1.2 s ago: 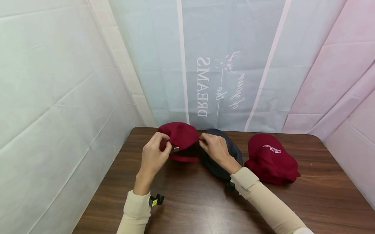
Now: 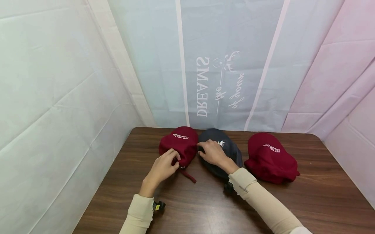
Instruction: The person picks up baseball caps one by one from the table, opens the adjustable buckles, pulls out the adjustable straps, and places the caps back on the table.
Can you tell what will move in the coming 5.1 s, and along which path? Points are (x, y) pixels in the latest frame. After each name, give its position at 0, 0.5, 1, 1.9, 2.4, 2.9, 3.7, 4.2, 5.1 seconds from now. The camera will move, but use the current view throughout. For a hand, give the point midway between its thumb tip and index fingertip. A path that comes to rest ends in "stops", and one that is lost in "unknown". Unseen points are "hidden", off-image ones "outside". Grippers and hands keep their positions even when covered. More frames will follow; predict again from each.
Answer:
left hand: (181, 163) (182, 165) (185, 163) (208, 163) (221, 171) (229, 176) (218, 165) (213, 157) (211, 152)
right hand: (200, 149) (201, 152) (202, 153) (216, 156) (230, 161) (233, 164) (234, 167) (234, 161) (234, 151)

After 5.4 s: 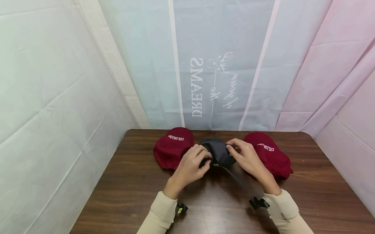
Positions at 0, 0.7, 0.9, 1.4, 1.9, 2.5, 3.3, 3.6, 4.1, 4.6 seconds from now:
dark gray baseball cap: (215, 153) (215, 151) (215, 150) (213, 148) (213, 146) (213, 147) (215, 157) (216, 166) (216, 171) (218, 178)
left hand: (213, 160) (213, 159) (213, 160) (211, 156) (210, 152) (212, 152) (214, 150) (213, 150) (216, 152) (222, 155)
right hand: (229, 148) (230, 145) (230, 144) (230, 149) (223, 154) (225, 151) (229, 149) (229, 150) (228, 150) (225, 152)

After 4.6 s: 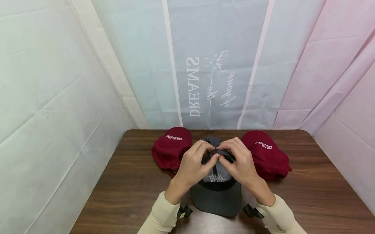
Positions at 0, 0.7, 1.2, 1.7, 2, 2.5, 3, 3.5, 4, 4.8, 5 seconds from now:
left hand: (219, 155) (214, 153) (213, 153) (213, 153) (213, 152) (208, 149) (211, 152) (213, 154) (212, 155) (209, 154) (208, 154)

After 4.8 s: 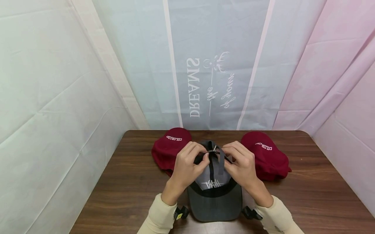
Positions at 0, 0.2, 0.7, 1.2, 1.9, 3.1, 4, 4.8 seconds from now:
dark gray baseball cap: (214, 182) (214, 182) (214, 183) (214, 183) (213, 186) stops
left hand: (210, 155) (208, 154) (203, 153) (203, 151) (215, 152) (208, 152) (198, 149) (198, 151)
right hand: (221, 154) (223, 153) (225, 149) (224, 149) (220, 151) (222, 151) (229, 149) (227, 147)

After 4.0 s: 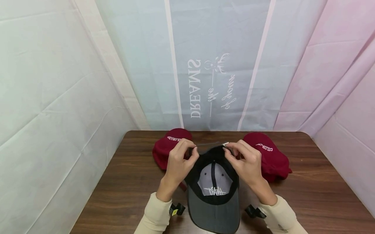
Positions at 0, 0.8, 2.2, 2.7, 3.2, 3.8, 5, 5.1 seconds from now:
dark gray baseball cap: (214, 189) (213, 188) (210, 192) (207, 191) (203, 186) (199, 179) (203, 169) (204, 167)
left hand: (199, 150) (199, 152) (207, 152) (202, 150) (196, 146) (188, 141) (187, 137) (187, 136)
right hand: (229, 150) (228, 148) (220, 155) (219, 157) (218, 161) (217, 165) (225, 165) (226, 163)

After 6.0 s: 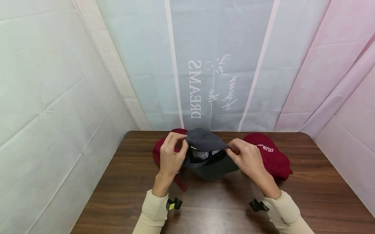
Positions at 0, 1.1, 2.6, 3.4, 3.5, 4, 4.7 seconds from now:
dark gray baseball cap: (209, 154) (209, 139) (210, 150) (210, 152) stops
left hand: (188, 139) (194, 143) (202, 159) (202, 168) (203, 168) (205, 168) (219, 166)
right hand: (231, 150) (236, 140) (233, 151) (233, 157) (233, 157) (231, 159) (235, 159)

